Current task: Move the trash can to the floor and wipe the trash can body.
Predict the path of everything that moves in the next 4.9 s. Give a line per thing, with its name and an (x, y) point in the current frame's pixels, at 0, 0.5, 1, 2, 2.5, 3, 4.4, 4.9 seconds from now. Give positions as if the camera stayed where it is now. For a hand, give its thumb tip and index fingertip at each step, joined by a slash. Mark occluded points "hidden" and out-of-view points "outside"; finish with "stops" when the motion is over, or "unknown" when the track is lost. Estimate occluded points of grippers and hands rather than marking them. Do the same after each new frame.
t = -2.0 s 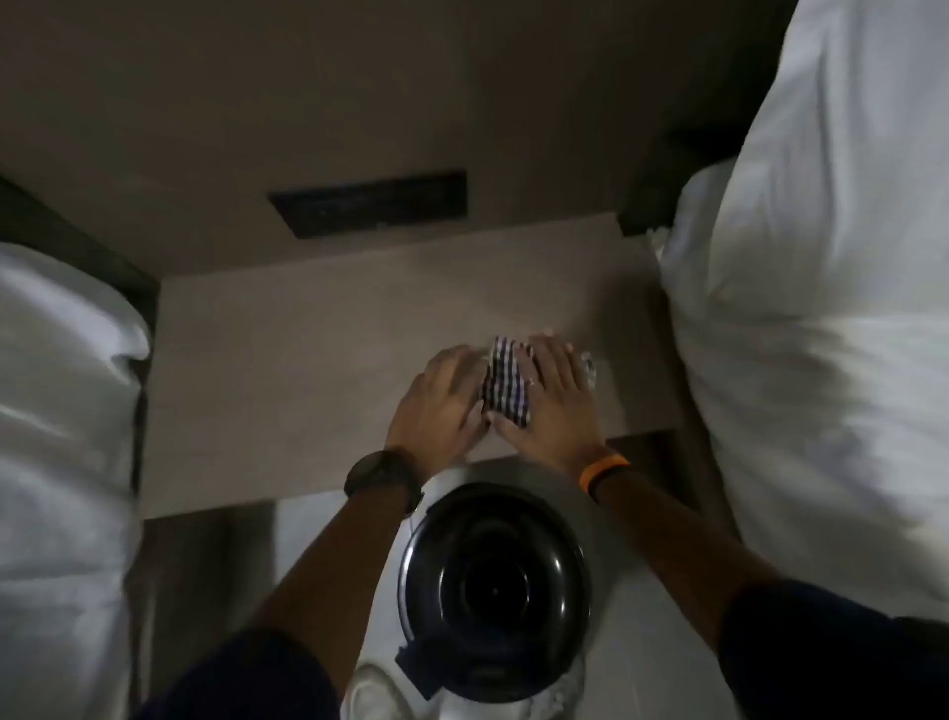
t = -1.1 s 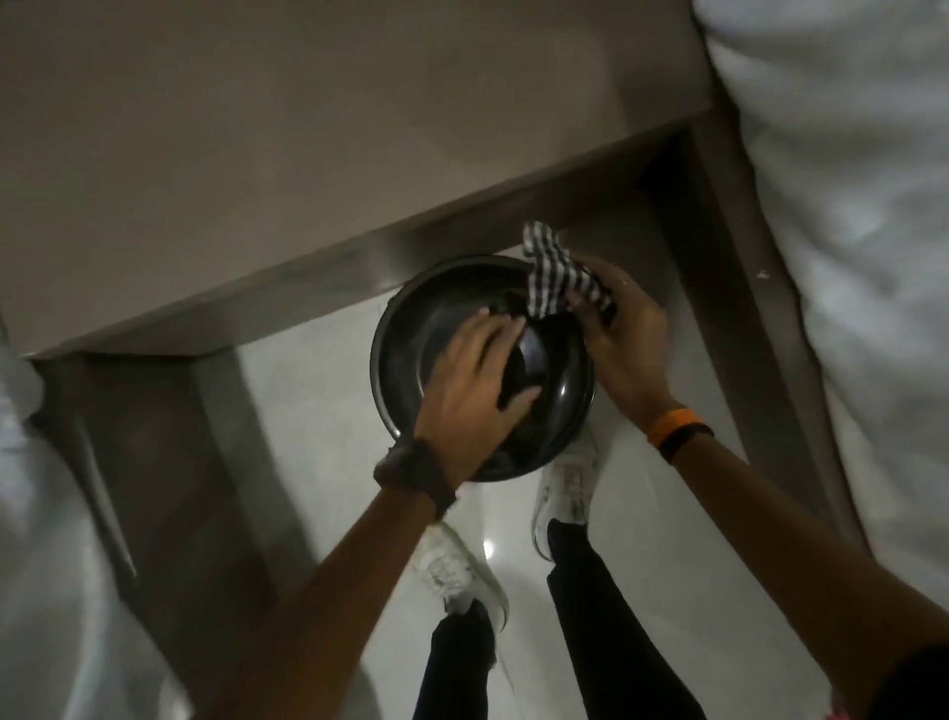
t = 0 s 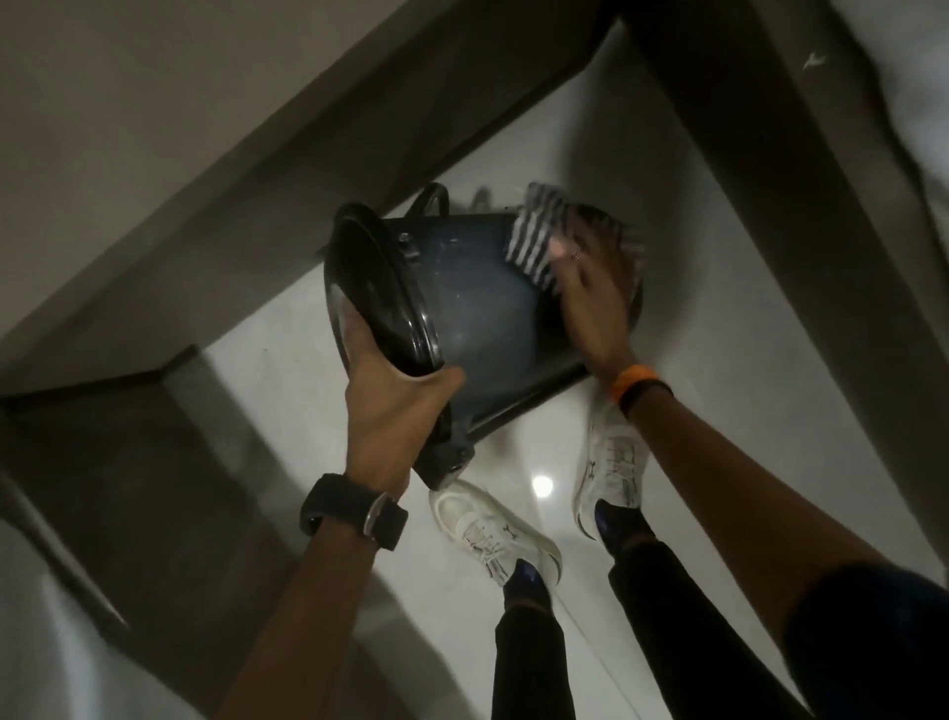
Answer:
black and white checkered cloth: (566, 242) (540, 230) (609, 275) (630, 265) (629, 286) (551, 276) (595, 334) (636, 444)
dark pedal trash can with black lid: (477, 315) (496, 308) (511, 302) (529, 287) (528, 333) (584, 335) (500, 382) (565, 322)
left hand: (458, 371)/(363, 279) (527, 390)/(405, 284) (510, 372)/(412, 265) (545, 389)/(469, 283) (552, 426)/(441, 363) (503, 344)/(451, 314) (372, 412)/(399, 418) (400, 357)/(410, 341)
right hand: (556, 247)/(557, 223) (517, 251)/(499, 214) (578, 303)/(593, 244) (593, 308)/(620, 246) (575, 328)/(568, 276) (510, 320)/(488, 271) (572, 355)/(573, 313) (657, 406)/(622, 395)

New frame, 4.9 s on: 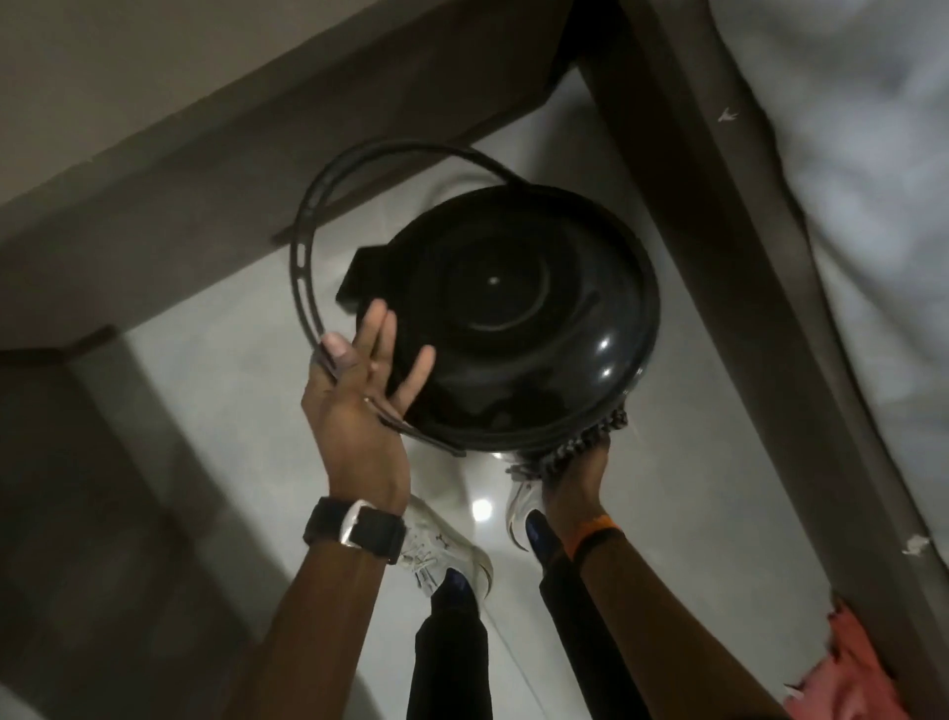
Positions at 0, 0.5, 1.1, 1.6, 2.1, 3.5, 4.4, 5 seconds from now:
black and white checkered cloth: (568, 448) (535, 376) (527, 229) (487, 269) (492, 253) (574, 250) (577, 274) (455, 256)
dark pedal trash can with black lid: (507, 324) (471, 244) (471, 276) (472, 344) (478, 334) (487, 255) (491, 291) (536, 281)
left hand: (339, 336)/(352, 325) (523, 388)/(496, 282) (438, 384)/(358, 271) (421, 438)/(355, 346) (359, 260)/(343, 259) (450, 382)/(484, 312) (494, 371)/(407, 275) (473, 347)/(414, 280)
right hand: (589, 412)/(558, 402) (546, 345)/(519, 333) (512, 256)/(510, 220) (474, 292)/(463, 268) (487, 244)/(472, 237) (565, 228)/(566, 184) (563, 250)/(550, 232) (442, 228)/(422, 226)

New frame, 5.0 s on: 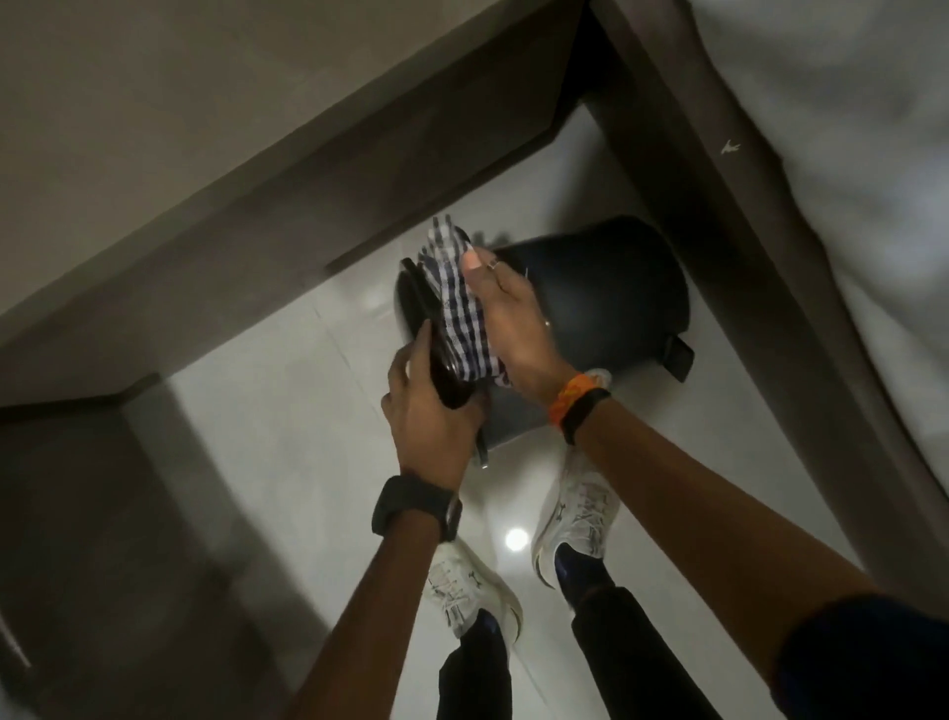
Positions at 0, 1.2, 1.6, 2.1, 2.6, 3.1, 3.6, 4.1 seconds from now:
black and white checkered cloth: (464, 301) (523, 283) (596, 298) (585, 287) (519, 331) (491, 301) (546, 302) hidden
dark pedal trash can with black lid: (546, 321) (508, 358) (503, 358) (474, 350) (434, 383) (453, 387) (467, 389) (434, 402)
left hand: (486, 388)/(427, 324) (481, 387)/(392, 334) (464, 377)/(382, 336) (387, 344)/(344, 308) (423, 446)/(386, 405) (494, 474)/(461, 416) (556, 511)/(532, 438) (559, 439)/(501, 352)
right hand: (450, 276)/(432, 274) (486, 294)/(485, 276) (546, 331)/(566, 274) (592, 258)/(586, 247) (487, 349)/(471, 329) (470, 327)/(458, 287) (539, 304)/(515, 293) (523, 309)/(514, 323)

